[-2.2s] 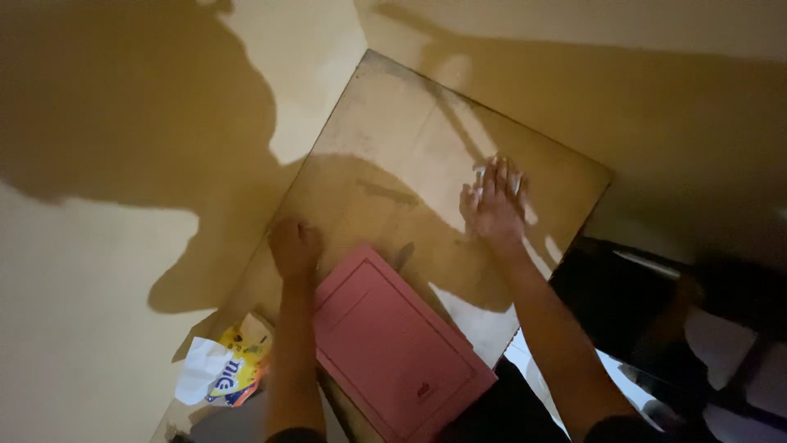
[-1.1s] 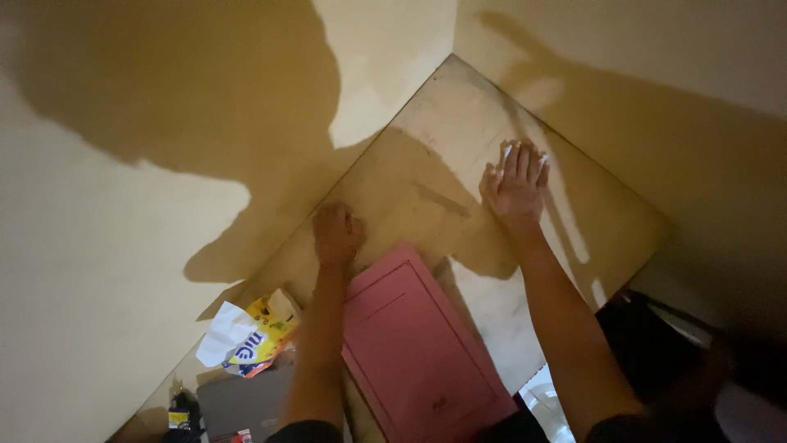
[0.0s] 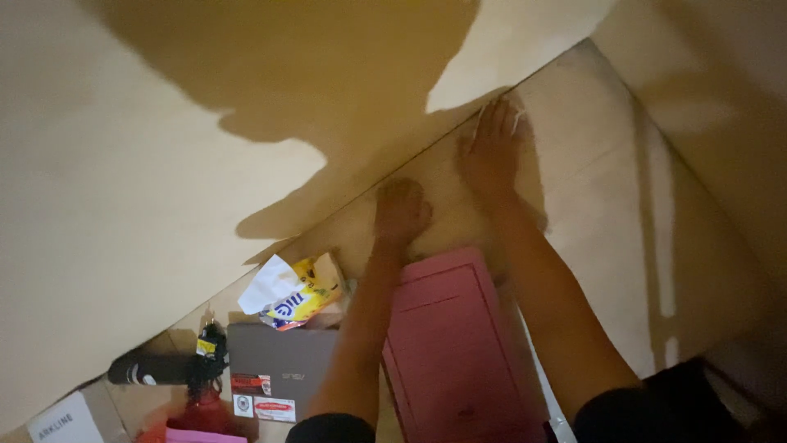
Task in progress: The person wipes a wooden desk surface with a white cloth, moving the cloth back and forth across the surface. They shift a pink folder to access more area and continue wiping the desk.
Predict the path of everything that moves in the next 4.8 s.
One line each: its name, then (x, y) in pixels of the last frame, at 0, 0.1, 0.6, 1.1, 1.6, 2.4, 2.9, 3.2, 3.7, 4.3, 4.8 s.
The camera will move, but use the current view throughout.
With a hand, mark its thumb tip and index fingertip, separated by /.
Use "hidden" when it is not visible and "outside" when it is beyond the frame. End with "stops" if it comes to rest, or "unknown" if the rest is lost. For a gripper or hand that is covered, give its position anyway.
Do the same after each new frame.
white tissue: (516, 121) (506, 122) (539, 190) (580, 275) (632, 383) outside outside outside outside (613, 326) (619, 291)
white tissue: hidden hidden hidden hidden (457, 245) outside outside outside outside (507, 417) (460, 390)
left hand: (428, 201)/(419, 198) (429, 203)/(419, 196) (424, 199)/(419, 198) (420, 203)/(409, 195) (456, 233)/(442, 211) outside outside outside outside/(556, 425) (511, 407)/(517, 396) (463, 384)/(455, 373)
right hand: (463, 137)/(492, 105) (457, 139)/(488, 108) (427, 171)/(442, 141) (536, 262)/(552, 233) (624, 386)/(601, 378) outside outside outside outside (636, 350)/(645, 342) (582, 302)/(618, 275)

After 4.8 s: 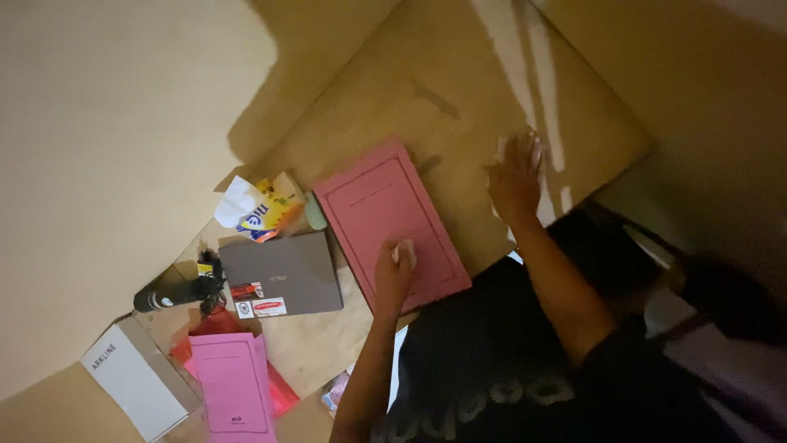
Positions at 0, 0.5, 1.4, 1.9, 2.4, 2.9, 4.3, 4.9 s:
white tissue: (516, 150) hidden hidden (365, 89) (445, 5) (495, 69) (355, 91) outside
white tissue: (405, 253) (412, 249) (421, 228) (429, 226) (422, 228) (416, 230) stops
left hand: (404, 247)/(401, 243) (415, 244)/(408, 244) (427, 227)/(414, 225) (434, 234)/(419, 221) (426, 229)/(411, 226) (417, 229)/(407, 225) (426, 227)/(411, 223) (418, 225)/(408, 220)
right hand: (491, 166)/(514, 137) (521, 169)/(534, 146) (429, 126)/(425, 100) (361, 117)/(351, 96) (440, 16)/outside (489, 95)/(487, 73) (356, 111)/(347, 104) (462, 16)/outside

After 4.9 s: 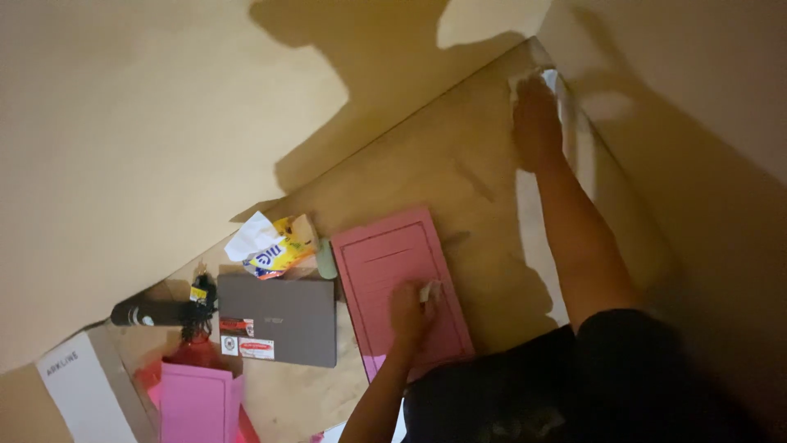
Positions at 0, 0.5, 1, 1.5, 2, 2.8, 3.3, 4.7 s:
white tissue: (539, 82) (573, 180) (575, 231) (546, 286) (502, 306) (522, 423) (485, 380) (362, 364)
white tissue: (430, 293) (427, 290) (427, 290) (428, 291) (423, 290) (461, 386) (454, 402) (332, 381)
left hand: (433, 293)/(423, 285) (428, 296)/(418, 287) (428, 295)/(421, 284) (427, 295)/(423, 284) (418, 295)/(415, 283) (464, 370)/(469, 342) (470, 388)/(464, 375) (322, 389)/(326, 368)
right hand: (515, 107)/(520, 87) (543, 201)/(551, 179) (567, 241)/(582, 221) (526, 303)/(544, 281) (488, 317)/(493, 301) (534, 434)/(525, 414) (482, 395)/(482, 379) (362, 369)/(352, 349)

